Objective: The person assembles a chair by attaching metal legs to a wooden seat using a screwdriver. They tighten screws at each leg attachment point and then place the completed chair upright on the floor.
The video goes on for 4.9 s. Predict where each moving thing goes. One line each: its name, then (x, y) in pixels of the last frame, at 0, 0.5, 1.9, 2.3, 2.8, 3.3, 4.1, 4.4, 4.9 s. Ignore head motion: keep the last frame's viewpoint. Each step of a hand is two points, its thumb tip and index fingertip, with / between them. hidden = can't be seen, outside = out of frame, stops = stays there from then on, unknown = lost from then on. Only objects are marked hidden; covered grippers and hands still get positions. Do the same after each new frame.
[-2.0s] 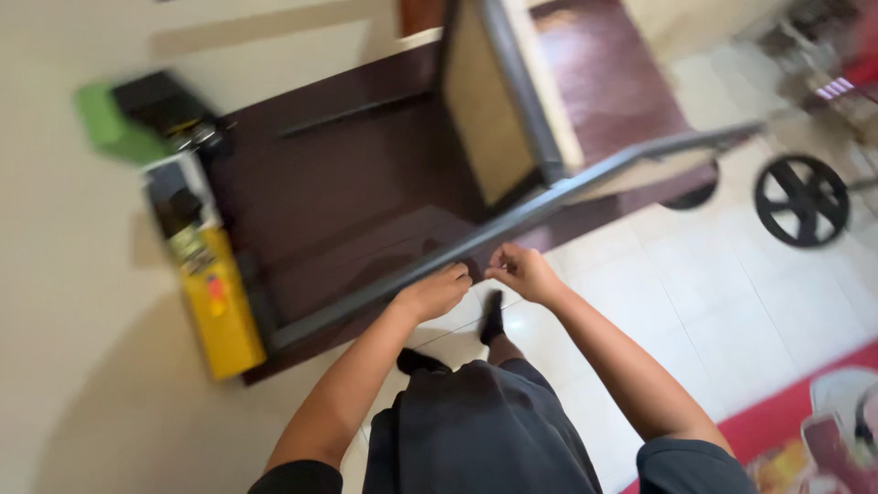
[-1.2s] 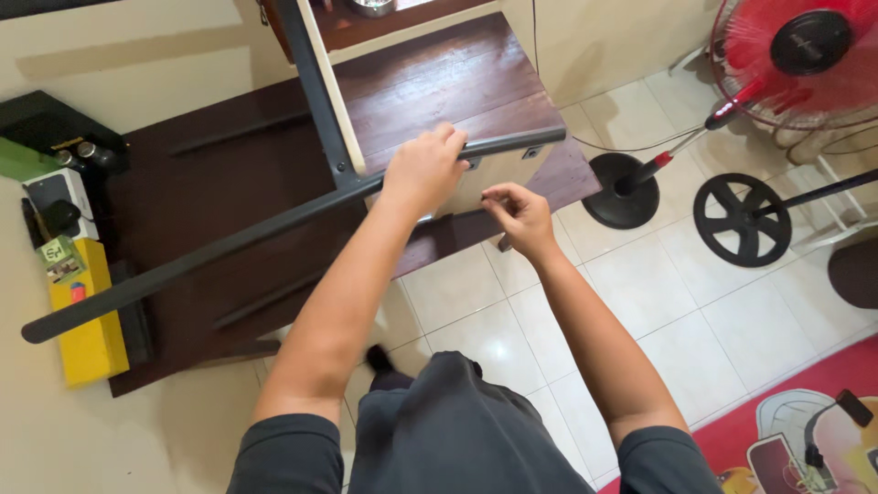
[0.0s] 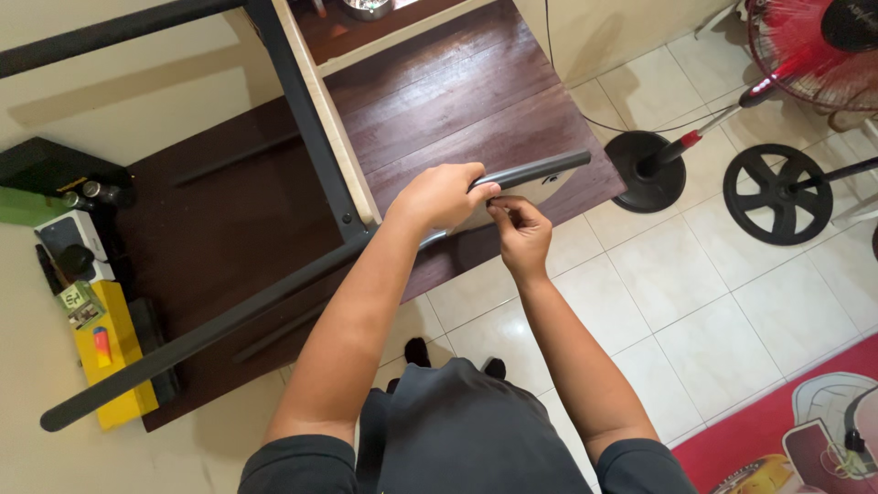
right hand: (490, 207)/(493, 204) (489, 208)/(493, 203) (481, 201)/(485, 211) (487, 196)/(480, 218) (508, 222)/(505, 213) (502, 223)/(500, 217) (492, 216)/(496, 215) (488, 210)/(491, 220) (498, 207)/(492, 208)

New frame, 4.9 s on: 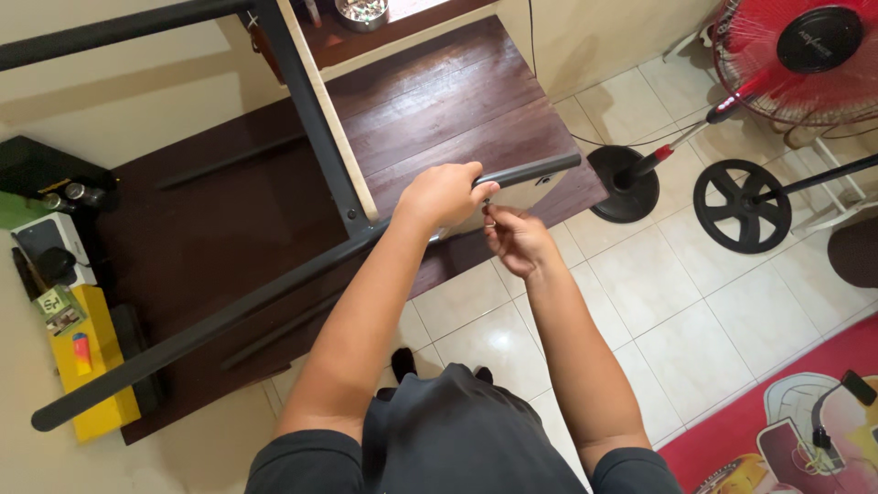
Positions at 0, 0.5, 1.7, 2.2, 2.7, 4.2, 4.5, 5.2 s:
right hand: (494, 207)/(488, 207) (475, 227)/(488, 205) (483, 218)/(480, 221) (491, 209)/(469, 215) (485, 212)/(492, 233) (492, 207)/(489, 225) (477, 216)/(487, 227) (486, 215)/(490, 226)

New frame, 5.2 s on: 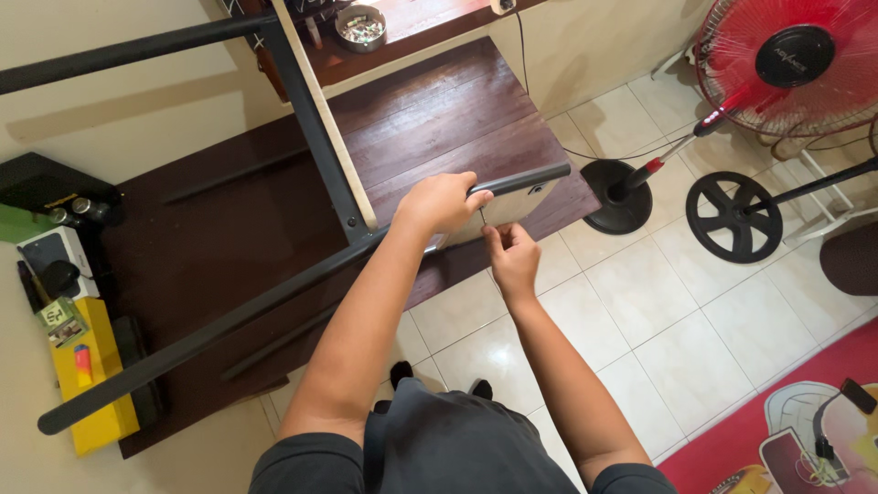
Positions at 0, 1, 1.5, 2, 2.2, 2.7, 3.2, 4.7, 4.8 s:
right hand: (486, 224)/(490, 235) (476, 226)/(486, 241) (489, 221)/(481, 244) (479, 232)/(493, 240) (484, 229)/(493, 241) (489, 224)/(482, 240) (472, 235)/(489, 247) (491, 225)/(490, 220) (488, 228)/(485, 219)

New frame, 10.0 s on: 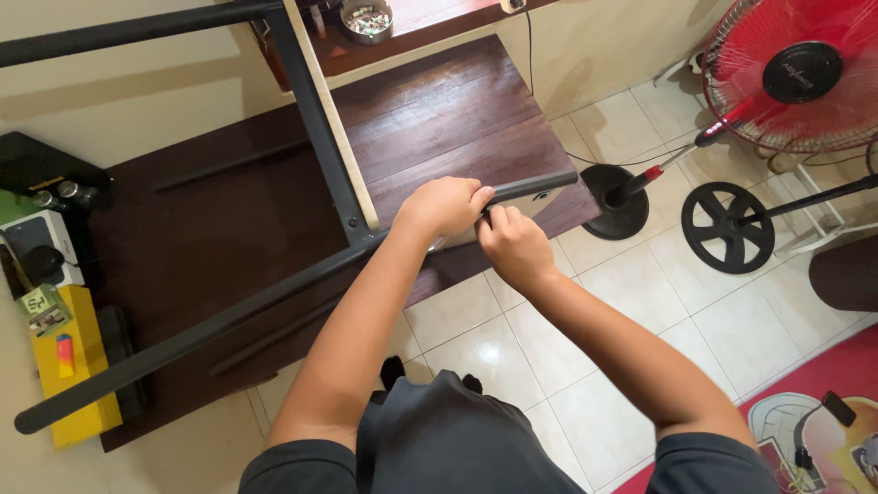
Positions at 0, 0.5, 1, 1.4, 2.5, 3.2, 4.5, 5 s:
small metal Allen key: (486, 213) (491, 211) (492, 211) (491, 216) (483, 220) (486, 219) (499, 239) (502, 288)
left hand: (490, 189)/(476, 202) (490, 189)/(475, 202) (491, 189)/(476, 202) (490, 192)/(475, 205) (489, 193)/(474, 206) (490, 190)/(475, 207) (491, 200)/(470, 206) (458, 325)/(457, 317)
right hand: (495, 232)/(492, 229) (493, 218)/(511, 224) (487, 215)/(504, 219) (487, 213)/(496, 216) (483, 219)/(491, 218) (480, 211)/(499, 225) (494, 243)/(502, 245) (491, 292)/(497, 287)

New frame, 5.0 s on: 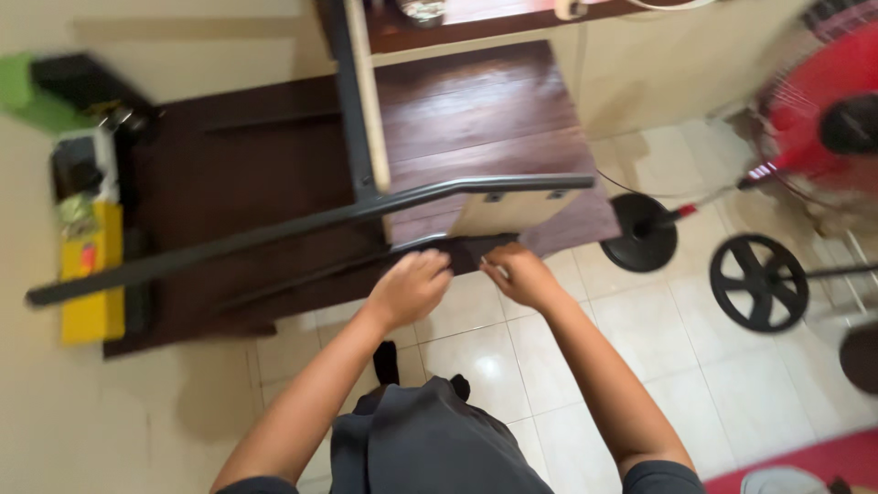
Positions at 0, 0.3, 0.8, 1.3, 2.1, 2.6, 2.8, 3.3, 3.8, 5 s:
small metal Allen key: (491, 266) (426, 291) (289, 283) (221, 278) (206, 273) (206, 273) (206, 273) (206, 273) (206, 273) hidden
left hand: (440, 288)/(441, 280) (341, 352)/(339, 348) (226, 357)/(224, 353) (195, 314)/(191, 308) (232, 293)/(239, 288) (370, 298)/(370, 291) (407, 231)/(408, 214) (403, 190)/(400, 200) (406, 187)/(402, 195) (275, 211)/(238, 217)
right hand: (481, 268)/(488, 266) (425, 297)/(429, 295) (295, 286)/(296, 286) (226, 282)/(226, 277) (250, 266)/(251, 264) (444, 271)/(442, 273) (482, 259)/(474, 264) (435, 246)/(430, 246) (432, 244)/(416, 248) (528, 160)/(526, 189)

